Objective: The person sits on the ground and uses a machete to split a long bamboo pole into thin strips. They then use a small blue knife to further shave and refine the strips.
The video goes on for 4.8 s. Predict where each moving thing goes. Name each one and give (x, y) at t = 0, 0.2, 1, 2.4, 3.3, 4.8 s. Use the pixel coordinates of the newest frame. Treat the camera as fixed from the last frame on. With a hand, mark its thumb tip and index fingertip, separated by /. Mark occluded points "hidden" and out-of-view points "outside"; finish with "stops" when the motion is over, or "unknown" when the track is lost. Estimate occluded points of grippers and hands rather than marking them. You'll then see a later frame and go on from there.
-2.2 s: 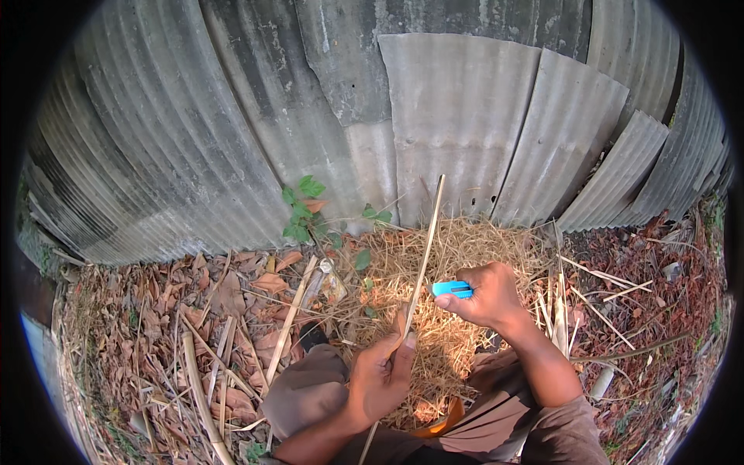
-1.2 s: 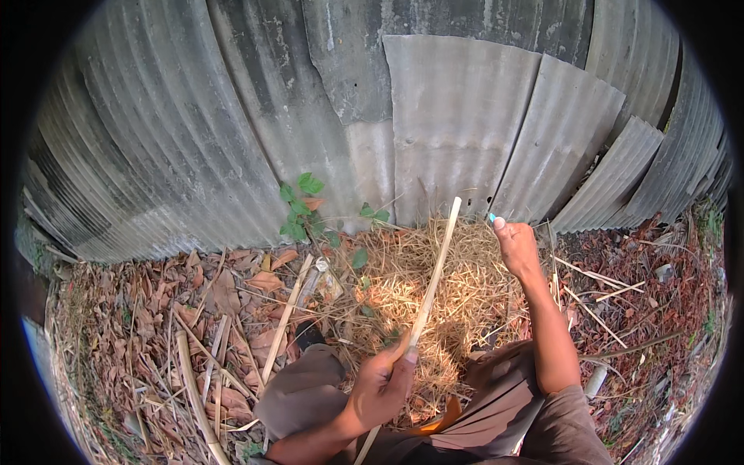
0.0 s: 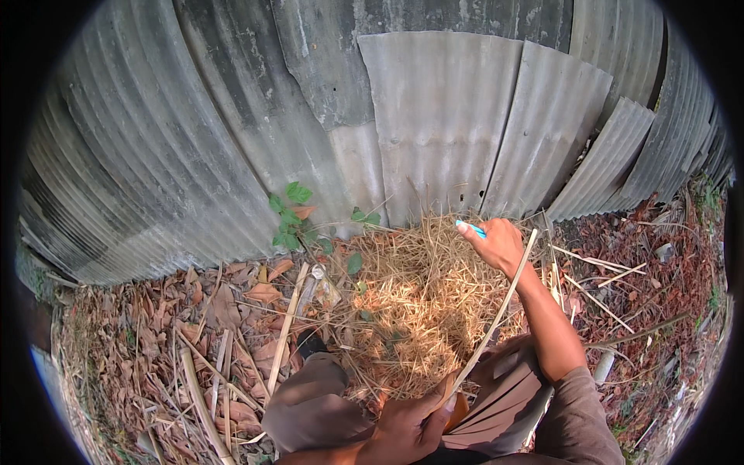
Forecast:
long thin bamboo strip: (482, 345) (414, 319) (448, 338) (397, 315) (397, 329) (397, 334)
small blue utility knife: (474, 230) (465, 246) (495, 215) (463, 262) (427, 304) (428, 301)
left hand: (449, 405)/(450, 374) (418, 353)/(419, 321) (430, 371)/(440, 349) (397, 341)/(400, 318) (401, 355)/(402, 341) (403, 352)/(400, 328)
right hand: (457, 229)/(487, 248) (447, 249)/(476, 264) (477, 202)/(496, 234) (440, 274)/(467, 276) (411, 299)/(444, 289) (410, 306)/(443, 298)

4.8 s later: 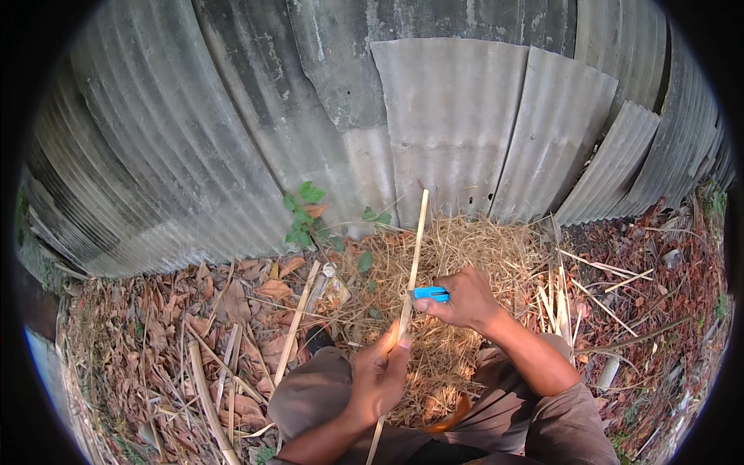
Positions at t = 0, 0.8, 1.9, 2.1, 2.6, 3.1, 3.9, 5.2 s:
long thin bamboo strip: (403, 324) (416, 330) (419, 322) (398, 313) (415, 315) (407, 318) (418, 317) (433, 309)
small blue utility knife: (435, 294) (475, 219) (509, 213) (456, 279) (444, 284) (435, 293) (483, 228) (495, 218)
left hand: (408, 342)/(406, 319) (415, 354)/(417, 334) (412, 361)/(415, 337) (398, 336)/(402, 313) (415, 340)/(418, 320) (408, 345)/(409, 323) (416, 341)/(422, 319) (420, 355)/(436, 342)
right hand: (417, 298)/(450, 292) (459, 218)/(483, 238) (498, 210)/(513, 237) (438, 286)/(464, 283) (424, 301)/(452, 290) (415, 308)/(447, 298) (470, 227)/(491, 250) (483, 215)/(501, 239)

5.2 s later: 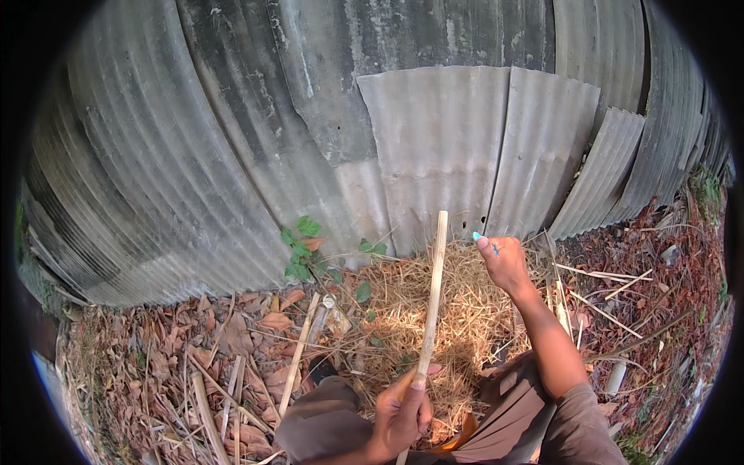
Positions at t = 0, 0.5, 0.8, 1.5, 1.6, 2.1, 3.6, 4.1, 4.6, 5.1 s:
long thin bamboo strip: (429, 336) (415, 337) (445, 349) (413, 348) (416, 348) (419, 345) (444, 334) (411, 333) (416, 334) (451, 350)
small blue utility knife: (486, 243) (443, 312) (480, 232) (443, 314) (446, 297) (459, 295) (414, 332) (439, 314) (444, 292) (483, 229)
left hand: (419, 380)/(434, 366) (408, 369)/(422, 355) (432, 385)/(446, 373) (404, 373)/(408, 348) (407, 377)/(411, 353) (413, 373)/(411, 347) (426, 388)/(421, 357) (414, 369)/(412, 341) (419, 372)/(416, 344) (443, 387)/(444, 365)
right hand: (473, 242)/(494, 262) (424, 329)/(456, 314) (467, 232)/(491, 257) (423, 335)/(453, 312) (426, 310)/(456, 298) (441, 301)/(468, 301) (404, 338)/(440, 327) (419, 334)/(450, 319) (419, 313)/(452, 303) (468, 222)/(485, 251)

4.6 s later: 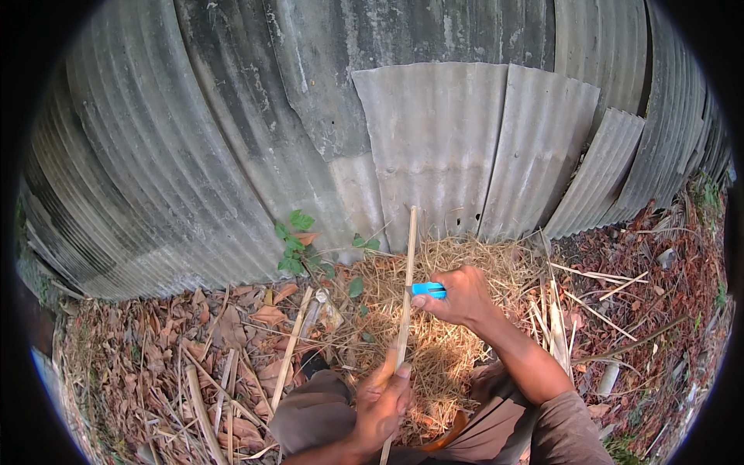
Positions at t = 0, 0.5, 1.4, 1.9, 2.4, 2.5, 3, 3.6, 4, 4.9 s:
long thin bamboo strip: (403, 332) (439, 349) (397, 344) (384, 343) (408, 354) (393, 348) (385, 352) (395, 358) (416, 362) (385, 354)
small blue utility knife: (432, 291) (474, 227) (425, 281) (429, 315) (443, 256) (423, 302) (413, 316) (427, 296) (456, 253) (421, 304)
left hand: (406, 370)/(403, 342) (430, 385)/(431, 364) (410, 377)/(398, 347) (391, 366)/(382, 339) (407, 384)/(397, 351) (399, 380)/(390, 348) (394, 383)/(384, 352) (400, 387)/(390, 356) (416, 403)/(411, 370) (388, 371)/(392, 349)
right hand: (407, 311)/(441, 301) (459, 220)/(476, 250) (415, 281)/(447, 286) (411, 328)/(444, 314) (415, 283)/(450, 287) (403, 315)/(438, 308) (395, 333)/(433, 320) (410, 299)/(441, 297) (445, 253)/(471, 271) (404, 312)/(434, 306)

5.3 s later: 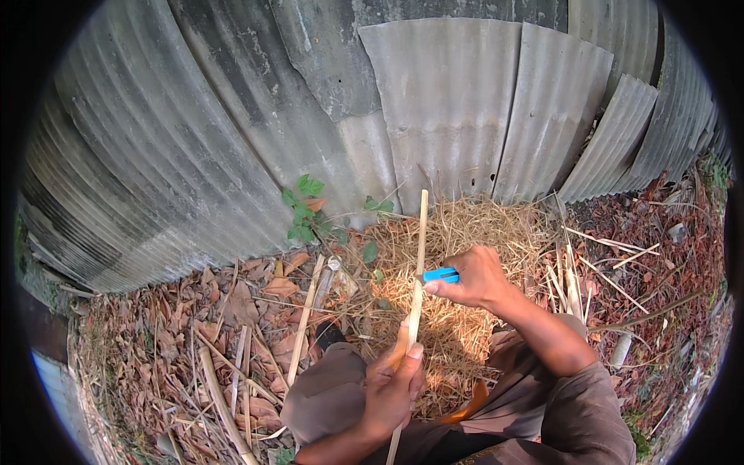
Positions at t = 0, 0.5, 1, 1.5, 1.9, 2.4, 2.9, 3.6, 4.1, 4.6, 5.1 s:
long thin bamboo strip: (414, 324) (430, 332) (361, 321) (162, 318) (115, 139) (440, 242) (490, 264) (441, 261) (416, 279) (425, 276) (415, 282)
small blue utility knife: (443, 276) (464, 212) (468, 227) (480, 228) (441, 306) (531, 209) (529, 213) (474, 259) (449, 284) (450, 277) (439, 293)
left hand: (420, 351)/(419, 325) (440, 362)/(443, 339) (361, 297)/(355, 269) unknown
right hand: (426, 285)/(456, 280) (449, 210)/(477, 231) (447, 226)/(476, 247) (458, 237)/(477, 249) (433, 325)/(435, 306) (512, 191)/(513, 215) (508, 199)/(493, 222) (451, 273)/(482, 267) (432, 303)/(465, 283) (430, 296)/(466, 282) (420, 314)/(456, 291)

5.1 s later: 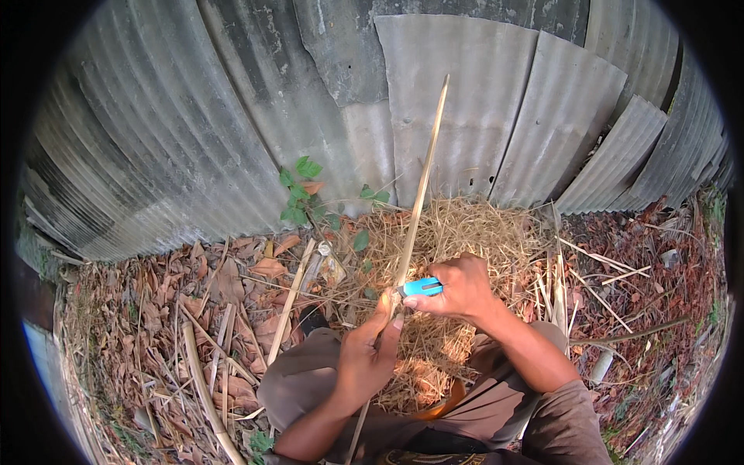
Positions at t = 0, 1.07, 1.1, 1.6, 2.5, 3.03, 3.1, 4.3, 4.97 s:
long thin bamboo strip: (402, 273) (397, 285) (397, 286) (405, 289) (450, 345) (398, 290) (409, 280) (425, 299) (407, 328)
small blue utility knife: (425, 287) (422, 290) (422, 291) (436, 265) (522, 192) (451, 261) (451, 258) (468, 218) (500, 195)
left hand: (397, 323)/(395, 306) (394, 331)/(399, 312) (394, 331)/(397, 310) (396, 347)/(393, 329) outside/(378, 460) (398, 311)/(409, 299) (409, 301)/(419, 299) (410, 366)/(418, 355) (389, 422)/(399, 401)
right hand: (404, 306)/(442, 287) (402, 307)/(441, 292) (402, 307)/(441, 292) (419, 275)/(451, 270) (502, 188)/(514, 214) (432, 274)/(460, 274) (432, 272)/(461, 271) (445, 228)/(476, 230) (497, 185)/(499, 219)

